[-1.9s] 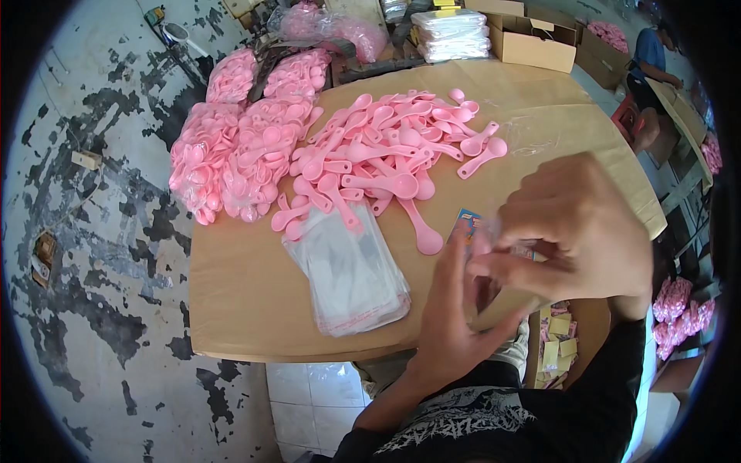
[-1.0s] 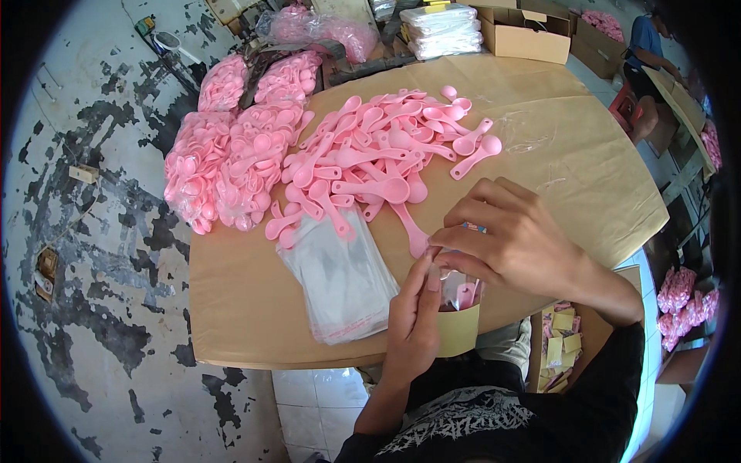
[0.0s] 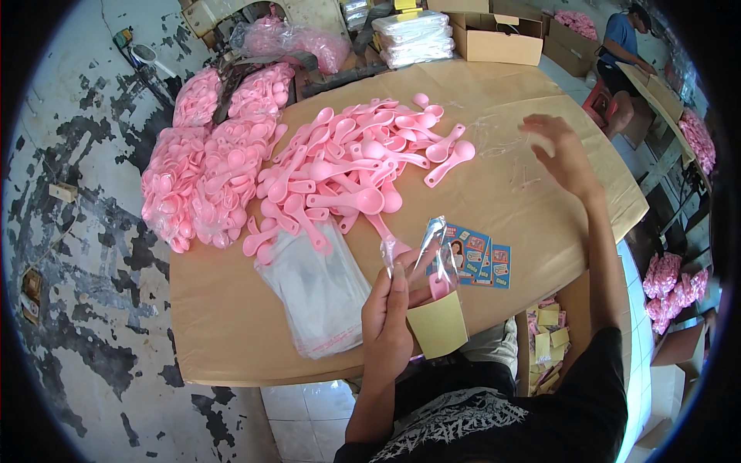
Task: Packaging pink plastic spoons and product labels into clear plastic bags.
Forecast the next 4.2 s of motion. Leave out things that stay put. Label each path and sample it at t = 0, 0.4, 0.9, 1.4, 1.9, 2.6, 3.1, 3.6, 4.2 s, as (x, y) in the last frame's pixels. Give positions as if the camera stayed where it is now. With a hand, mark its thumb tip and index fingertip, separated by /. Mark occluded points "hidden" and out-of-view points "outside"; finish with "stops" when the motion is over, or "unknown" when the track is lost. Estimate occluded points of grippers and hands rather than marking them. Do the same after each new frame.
clear bag with pink spoon and label: (432, 299) (438, 288) (438, 293) (458, 305) (469, 300) hidden hidden hidden hidden
clear plastic bag: (320, 292) (320, 292) (320, 292) (320, 292) (320, 292) (320, 292) (325, 286) (384, 280) (370, 290)
blue label card with yellow back: (463, 252) (463, 252) (463, 252) (463, 252) (463, 252) (463, 252) (463, 252) (457, 241) (451, 231)
left hand: (397, 275)/(411, 247) (400, 260)/(407, 231) (405, 268)/(419, 245) (433, 279)/(451, 274) (458, 293)/(441, 299) outside (343, 338)/(317, 306) (371, 359)/(335, 307) (354, 296)/(342, 267)
right hand: (537, 134)/(531, 125) (452, 279)/(441, 261) (452, 267)/(440, 256) (485, 271)/(471, 271) (501, 250)/(488, 257) (378, 307)/(376, 288) (352, 289)/(339, 252) (391, 264)/(347, 221) (469, 237)/(466, 214)

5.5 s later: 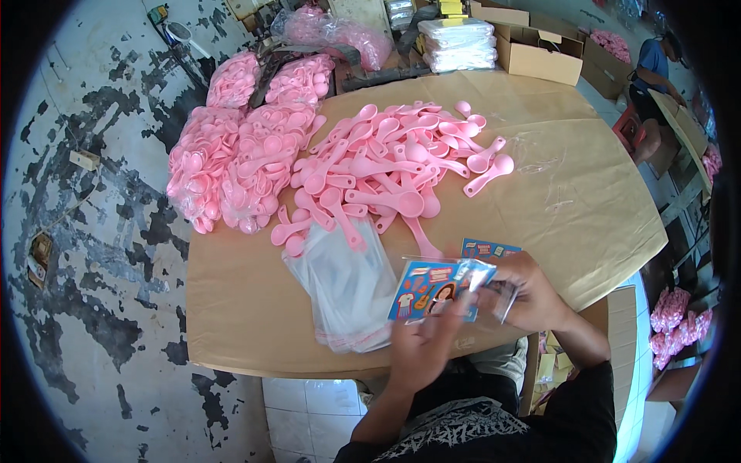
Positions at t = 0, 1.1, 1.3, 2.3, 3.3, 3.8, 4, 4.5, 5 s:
clear plastic bag: (449, 289) (393, 321) (387, 316) (490, 291) (476, 325) (481, 333) (478, 316) (482, 295) (491, 305)
blue label card with yellow back: (433, 291) (362, 331) (357, 325) (494, 324) (477, 339) (479, 354) (484, 335) (485, 322) (496, 321)
pink plastic spoon: (490, 175) (498, 167) (531, 221) (478, 312) (467, 312) (473, 322) (468, 316) (472, 297) (476, 293)
left hand: (459, 300)/(455, 275) (415, 343)/(381, 284) (402, 345)/(366, 276) (512, 324)/(508, 296) (453, 295)/(454, 269) (464, 304)/(464, 276) (452, 300)/(462, 273) (460, 286)/(468, 270) (447, 276)/(461, 259)
right hand: (460, 301)/(457, 289) (508, 184)/(500, 160) (569, 206)/(556, 191) (492, 296)/(498, 259) (472, 281)/(472, 267) (478, 275)/(483, 268) (532, 203)/(545, 204) (551, 216)/(544, 197) (497, 292)/(486, 278)

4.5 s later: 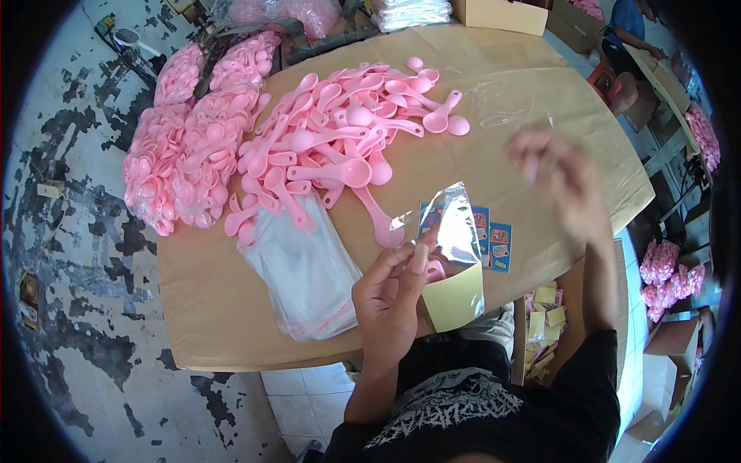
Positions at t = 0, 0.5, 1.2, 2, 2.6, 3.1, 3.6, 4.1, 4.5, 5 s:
clear plastic bag: (449, 266) (461, 276) (461, 258) (477, 282) (483, 286) (502, 271) hidden hidden hidden hidden
blue label card with yellow back: (454, 297) (467, 295) (465, 282) (477, 291) (483, 295) (505, 281) hidden hidden hidden hidden
pink plastic spoon: (435, 272) (440, 266) (439, 251) (453, 252) (457, 252) (478, 243) hidden hidden hidden hidden
clear plastic bag: (306, 272) (306, 272) (306, 272) (306, 272) (306, 272) (306, 272) (301, 266) (363, 260) (308, 321) (313, 286)
blue label card with yellow back: (457, 229) (457, 229) (457, 229) (457, 229) (457, 229) (457, 229) (457, 229) (457, 229) (457, 229) (468, 200)
left hand: (420, 260)/(429, 240) (406, 249)/(422, 228) (422, 251)/(426, 228) (435, 263)/(451, 255) (451, 267)/(453, 262) (456, 309)/(442, 269) (335, 317)/(310, 285) (340, 323)/(325, 290) (362, 327)/(371, 297) (334, 273)/(317, 238)
right hand: (522, 172)/(512, 151) (466, 263)/(450, 248) (471, 236)/(455, 223) (505, 245)/(495, 249) (515, 247)/(501, 256) (506, 265)/(490, 230) (356, 272)/(358, 243) (393, 244)/(393, 230) (417, 319)/(403, 298) (487, 211)/(484, 199)

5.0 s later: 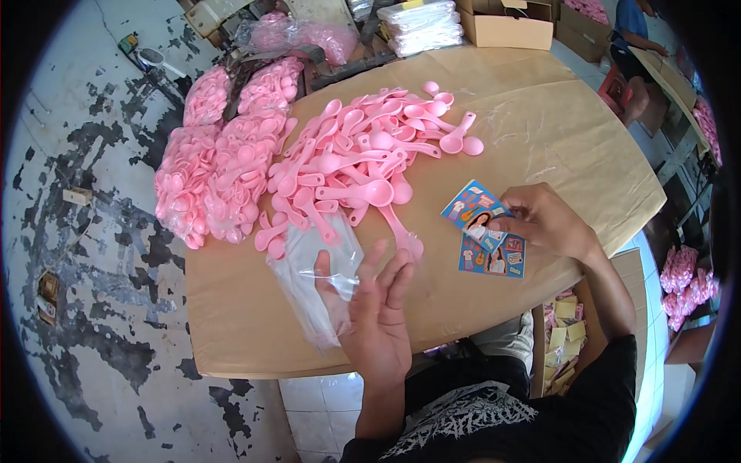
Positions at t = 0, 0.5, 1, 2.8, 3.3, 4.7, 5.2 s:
clear plastic bag: (336, 295) (360, 300) (420, 312) (373, 314) (431, 282) (467, 295) (447, 291)
blue label card with yellow back: (478, 215) (428, 266) (420, 308) (376, 300) (450, 305) (471, 319) (451, 317)
pink plastic spoon: (402, 235) (402, 235) (402, 235) (347, 348) (418, 295) (452, 293) (434, 291)
left hand: (355, 284)/(340, 252) (363, 280)/(347, 248) (440, 300)/(409, 249) (364, 351)/(361, 272) (458, 301)/(458, 275) (436, 277)/(453, 257) (416, 271)/(431, 255)
right hand: (498, 226)/(496, 215) (451, 276)/(453, 267) (437, 303)/(420, 285) (477, 326)/(441, 280) (427, 266)/(411, 222) (547, 156)/(544, 154) (500, 244)/(478, 222)

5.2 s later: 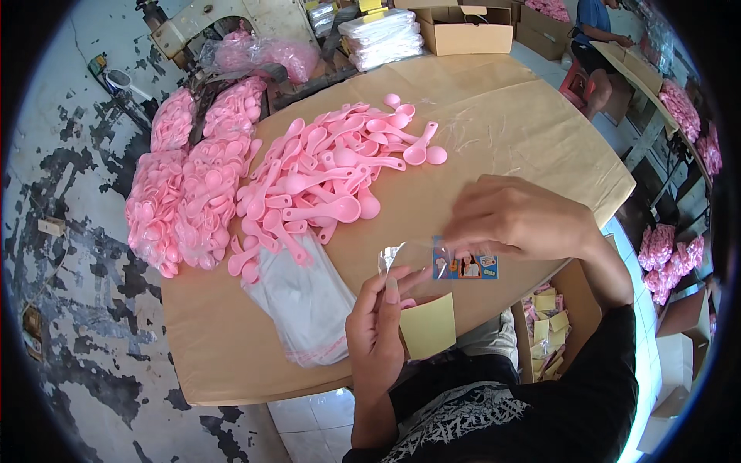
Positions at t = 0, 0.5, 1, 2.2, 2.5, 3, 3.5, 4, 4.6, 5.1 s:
clear plastic bag: (421, 301) (425, 302) (423, 304) (445, 285) (453, 295) (466, 314) (482, 288) (479, 307) hidden hidden
blue label card with yellow back: (427, 326) (430, 327) (433, 321) (447, 291) (453, 297) (466, 314) (485, 289) (483, 312) hidden hidden
pink plastic spoon: (408, 303) (411, 303) (407, 300) (441, 305) (446, 309) (457, 334) (458, 264) (454, 301) hidden hidden
left hand: (388, 286)/(401, 268) (392, 284)/(406, 269) (386, 282)/(395, 266) (410, 274)/(409, 250) (417, 281)/(425, 263) (416, 287)/(429, 294) (445, 288)/(427, 281) (458, 314)/(423, 281) (515, 414)/(505, 417) (360, 410)/(357, 390)
right hand: (468, 251)/(445, 233) (464, 226)/(447, 218) (496, 137)/(489, 129) (445, 251)/(430, 244) (468, 258)/(454, 255) (485, 275)/(477, 282) (516, 257)/(502, 267) (497, 293)/(488, 271) (399, 308)/(403, 287) (354, 287)/(371, 284)

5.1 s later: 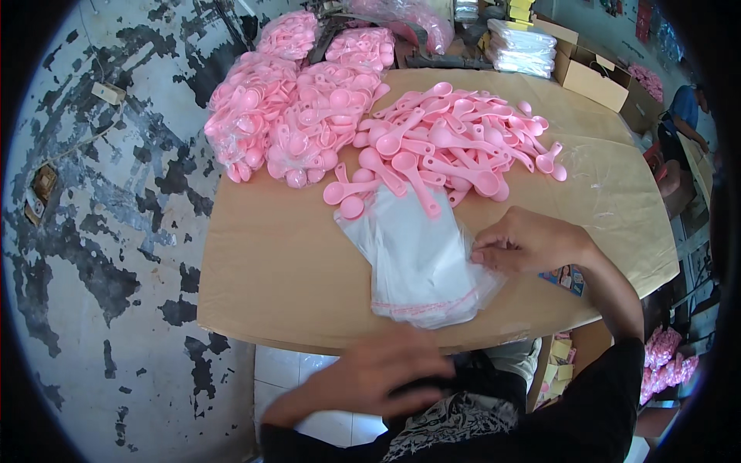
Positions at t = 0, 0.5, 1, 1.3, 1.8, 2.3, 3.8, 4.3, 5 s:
clear plastic bag: (428, 257) (428, 249) (491, 201) (460, 257) (394, 184) (349, 175) (366, 183) (389, 188) (503, 178)
blue label card with yellow back: (563, 278) hidden hidden hidden (535, 196) (419, 178) (346, 180) (372, 188) (509, 181)
pink plastic spoon: hidden hidden hidden hidden hidden hidden (455, 128) (431, 180) (525, 184)
left hand: (438, 388)/(449, 364) (422, 320)/(439, 285) (432, 328)/(454, 273) (444, 236)/(463, 218) (410, 165)/(411, 157) (366, 160)/(371, 148) (370, 179)/(349, 148) (398, 194)/(394, 174) (516, 203)/(508, 140)
right hand: (479, 257)/(489, 261) (485, 248)/(483, 248) (525, 219)/(517, 212) (532, 280)/(534, 253) (533, 211)/(527, 205) (430, 193)/(419, 186) (481, 141)/(474, 130) (452, 188)/(441, 171) (502, 110)/(512, 109)

